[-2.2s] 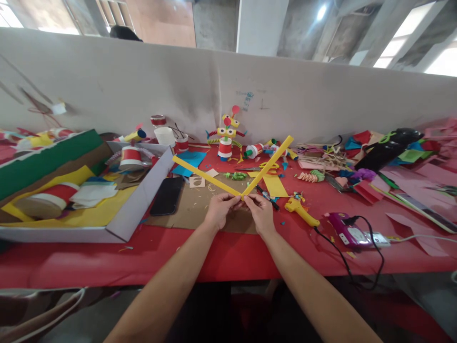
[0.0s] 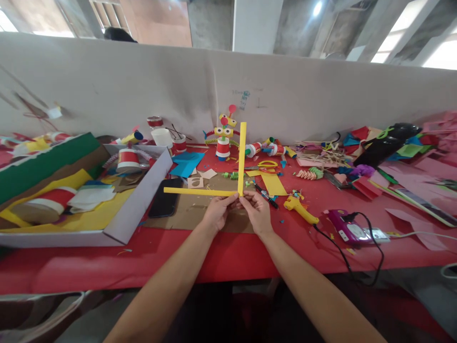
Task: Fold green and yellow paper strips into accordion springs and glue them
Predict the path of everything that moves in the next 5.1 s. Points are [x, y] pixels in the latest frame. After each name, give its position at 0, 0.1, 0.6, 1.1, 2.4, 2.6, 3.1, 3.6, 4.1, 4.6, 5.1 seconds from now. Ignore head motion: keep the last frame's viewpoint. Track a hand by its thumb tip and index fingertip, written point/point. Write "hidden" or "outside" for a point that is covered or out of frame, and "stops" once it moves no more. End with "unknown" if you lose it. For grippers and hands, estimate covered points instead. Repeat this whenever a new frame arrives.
right hand: [242, 198]/[242, 193] [242, 198]/[243, 193] [244, 197]/[244, 194] [245, 195]/[243, 195] [241, 199]/[241, 195] [241, 199]/[239, 194] [243, 196]/[241, 197] [239, 199]/[241, 196] [243, 197]/[242, 199] [241, 197]/[241, 200] [239, 201]/[237, 206]

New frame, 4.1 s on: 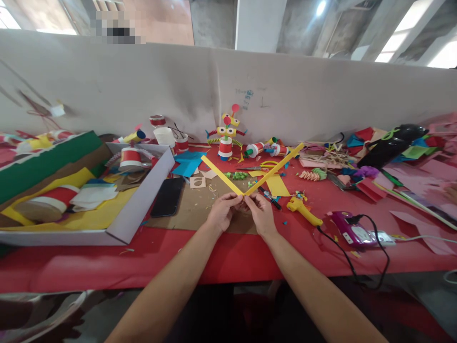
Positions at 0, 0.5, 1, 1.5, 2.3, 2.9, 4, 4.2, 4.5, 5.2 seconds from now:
right hand: [246, 197]/[245, 199] [244, 197]/[244, 200] [242, 201]/[240, 206] [243, 202]/[242, 210] [243, 202]/[240, 205] [241, 204]/[240, 199] [246, 197]/[245, 197] [247, 197]/[245, 196] [244, 200]/[242, 197] [245, 199]/[242, 195]

